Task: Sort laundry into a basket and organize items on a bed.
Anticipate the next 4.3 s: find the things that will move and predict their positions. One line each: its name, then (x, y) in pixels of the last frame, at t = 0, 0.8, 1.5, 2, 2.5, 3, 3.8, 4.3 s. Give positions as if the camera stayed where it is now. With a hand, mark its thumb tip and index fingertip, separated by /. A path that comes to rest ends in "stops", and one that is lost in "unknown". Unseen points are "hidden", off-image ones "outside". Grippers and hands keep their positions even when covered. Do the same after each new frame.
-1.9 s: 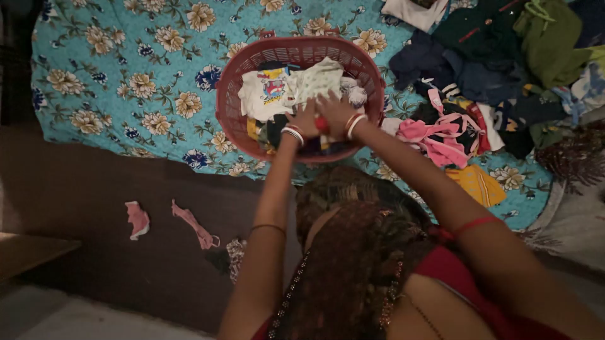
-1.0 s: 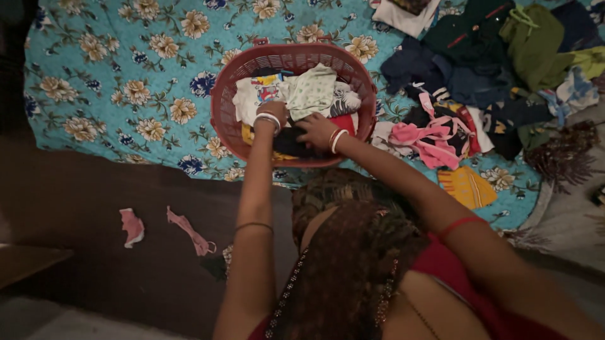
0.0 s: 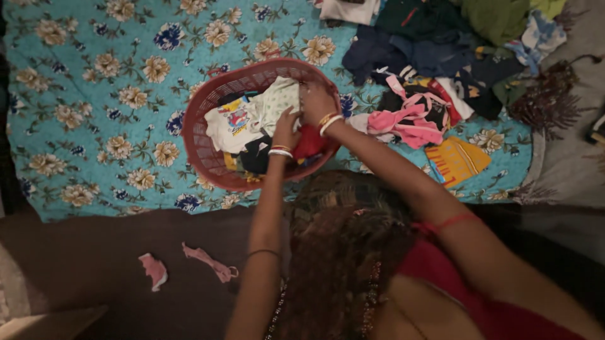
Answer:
small navy blue garment: (365, 55) (365, 55) (365, 55) (365, 55) (365, 61) (360, 63) (340, 74) (359, 82)
left hand: (297, 131)/(300, 112) (312, 133)/(295, 101) (292, 115)/(278, 100) (307, 111)/(290, 90) (336, 101)/(338, 94) (331, 92)/(320, 78) (327, 64)/(317, 51) (325, 81)/(354, 67)
right hand: (303, 110)/(302, 94) (297, 103)/(296, 91) (290, 118)/(286, 110) (296, 106)/(289, 88) (380, 79)/(372, 67) (390, 50)/(390, 35) (360, 82)/(362, 52) (379, 62)/(372, 57)

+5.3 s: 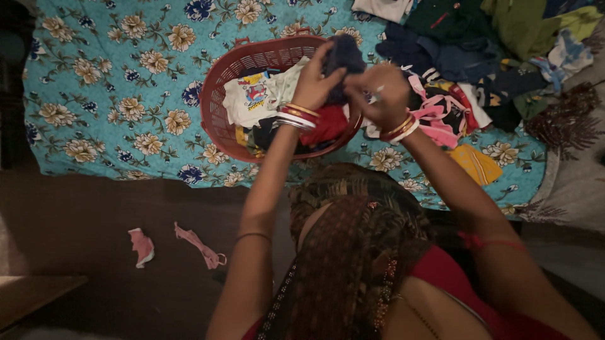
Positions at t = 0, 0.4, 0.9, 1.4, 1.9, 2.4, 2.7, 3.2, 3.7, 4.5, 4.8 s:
small navy blue garment: (342, 64) (341, 84) (333, 87) (336, 89) (337, 90) (338, 91) (340, 100) (354, 97) stops
pink strappy garment: (433, 121) (433, 121) (433, 121) (433, 121) (433, 121) (433, 121) (433, 121) (421, 108) (332, 84) (293, 141) (298, 140)
left hand: (343, 69)/(332, 43) (325, 72)/(328, 43) (319, 96)/(296, 72) (324, 112)/(329, 92) (329, 123)/(327, 93) (328, 128)/(326, 98) (330, 133)/(318, 94) (382, 119)/(379, 83) (305, 97)/(296, 78) (289, 131)/(287, 122) (313, 122)/(310, 101)
right hand: (347, 88)/(352, 78) (354, 68)/(349, 72) (341, 99)/(351, 79) (330, 110)/(330, 89) (327, 117)/(331, 91) (328, 122)/(331, 93) (354, 105)/(350, 96) (424, 117)/(426, 107) (334, 88)/(326, 80) (317, 152)/(319, 146) (395, 95)/(392, 89)

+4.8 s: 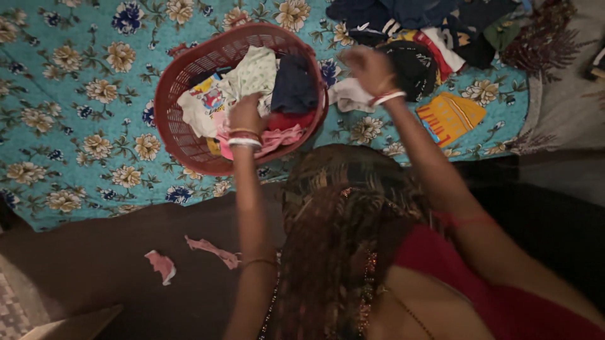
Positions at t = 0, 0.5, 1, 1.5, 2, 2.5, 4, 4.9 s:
black garment with white motifs: (408, 66) (389, 65) (383, 59) (385, 51) (319, 70) (304, 77) (341, 61) (334, 69)
left hand: (273, 115)/(264, 94) (348, 101)/(346, 80) (360, 89)/(336, 48) (311, 91)/(323, 102) (253, 79)/(286, 53) (266, 84)/(291, 62) (315, 100)/(339, 79) (294, 73)/(296, 55)
right hand: (349, 63)/(345, 58) (397, 76)/(415, 53) (416, 43)/(409, 22) (400, 37)/(374, 22) (377, 49)/(373, 27) (315, 68)/(315, 46) (369, 34)/(361, 22) (325, 58)/(317, 29)

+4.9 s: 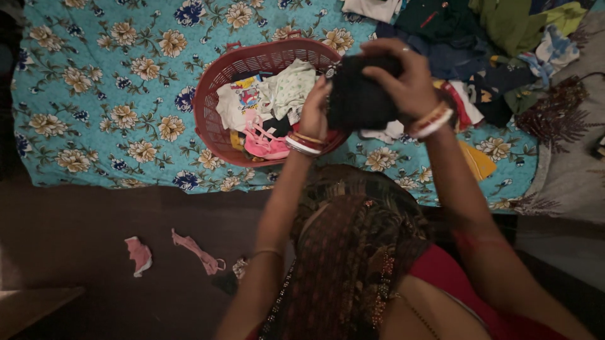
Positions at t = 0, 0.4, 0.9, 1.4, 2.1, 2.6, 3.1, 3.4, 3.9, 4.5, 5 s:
red plastic laundry basket: (274, 102) (274, 102) (274, 102) (274, 102) (274, 102) (274, 102) (284, 101) (296, 103) (289, 103) (276, 101) (258, 112)
black garment with white motifs: (362, 93) (349, 99) (323, 106) (300, 90) (301, 100) (285, 94) stops
plain charcoal garment: (442, 106) (442, 106) (442, 106) (442, 106) (442, 106) (442, 106) (442, 106) (442, 106) (442, 106) (452, 109) (425, 121)
left hand: (327, 85)/(332, 71) (338, 106)/(330, 82) (312, 110)/(292, 97) (295, 99)/(279, 60) (307, 110)/(295, 84) (299, 115)/(285, 89) (331, 135)/(325, 123) (341, 136)/(335, 139) (341, 126)/(336, 137) (333, 123)/(327, 131) (371, 136)/(337, 96)
right hand: (365, 72)/(365, 46) (358, 90)/(378, 43) (327, 108)/(342, 69) (302, 85)/(295, 60) (302, 105)/(296, 85) (298, 113)/(291, 90) (332, 128)/(337, 127) (348, 127)/(352, 126) (378, 122)/(376, 111) (424, 121)/(435, 115) (406, 116)/(406, 96)

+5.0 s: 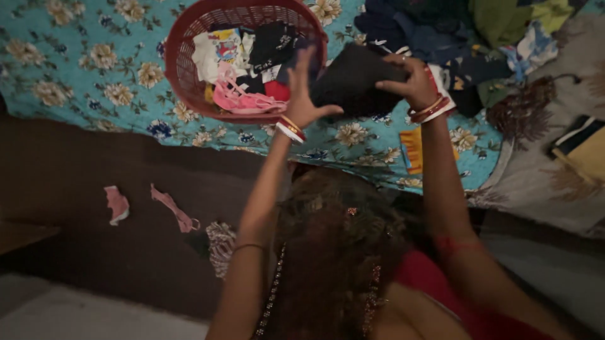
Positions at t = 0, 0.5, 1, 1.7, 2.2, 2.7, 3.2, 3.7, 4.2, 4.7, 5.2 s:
red plastic laundry basket: (246, 59) (246, 59) (246, 59) (246, 59) (246, 59) (184, 52) (162, 49) (165, 55) stops
plain charcoal garment: (357, 81) (295, 88) (177, 41) (161, 45) (162, 45) (143, 34) (148, 52) stops
navy pants with grey cuffs: (477, 71) (477, 71) (477, 71) (477, 71) (477, 71) (477, 71) (477, 71) (428, 72) (357, 77) (241, 58) (210, 86)
left hand: (339, 104)/(307, 52) (278, 93)/(275, 79) (172, 55)/(136, 27) (191, 69)/(173, 39) (195, 70)/(177, 41) (176, 59)/(157, 24) (288, 103)/(286, 79) (290, 102)/(287, 85) (297, 101)/(294, 65) (232, 80)/(232, 46) (208, 98)/(208, 92)
right hand: (380, 87)/(383, 64) (342, 66)/(314, 63) (184, 39)/(192, 21) (163, 60)/(153, 33) (162, 64)/(159, 37) (195, 106)/(200, 100) (247, 114)/(241, 97) (390, 79)/(398, 68) (346, 79)/(346, 72) (279, 46)/(286, 12) (233, 86)/(235, 81)

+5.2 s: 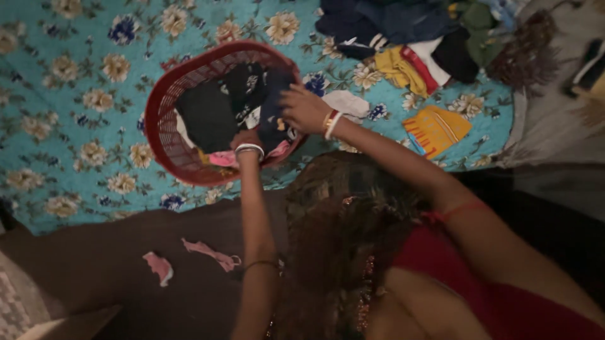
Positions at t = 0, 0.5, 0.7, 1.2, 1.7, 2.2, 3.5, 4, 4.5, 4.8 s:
navy pants with grey cuffs: (271, 127) (249, 149) (249, 149) (249, 149) (249, 149) (249, 149) (249, 149) hidden hidden hidden
blue denim shorts: (411, 23) (411, 23) (396, 36) (366, 115) (362, 70) (337, 85) (316, 102) (291, 119) (304, 135) (270, 93)
left hand: (256, 140)/(253, 135) (290, 114)/(278, 91) (309, 116)/(302, 93) (370, 113)/(366, 47) (322, 94)/(338, 74) (340, 91)/(325, 63) (294, 124)/(270, 95) (268, 141)/(256, 122) (280, 140)/(253, 115) (248, 112)/(207, 93)
right hand: (289, 120)/(288, 114) (434, 41)/(444, 22) (415, 58)/(423, 41) (396, 89)/(383, 77) (378, 55)/(386, 43) (343, 121)/(346, 103) (339, 121)/(332, 84) (316, 121)/(308, 105) (308, 98)/(307, 102) (271, 84)/(287, 47)

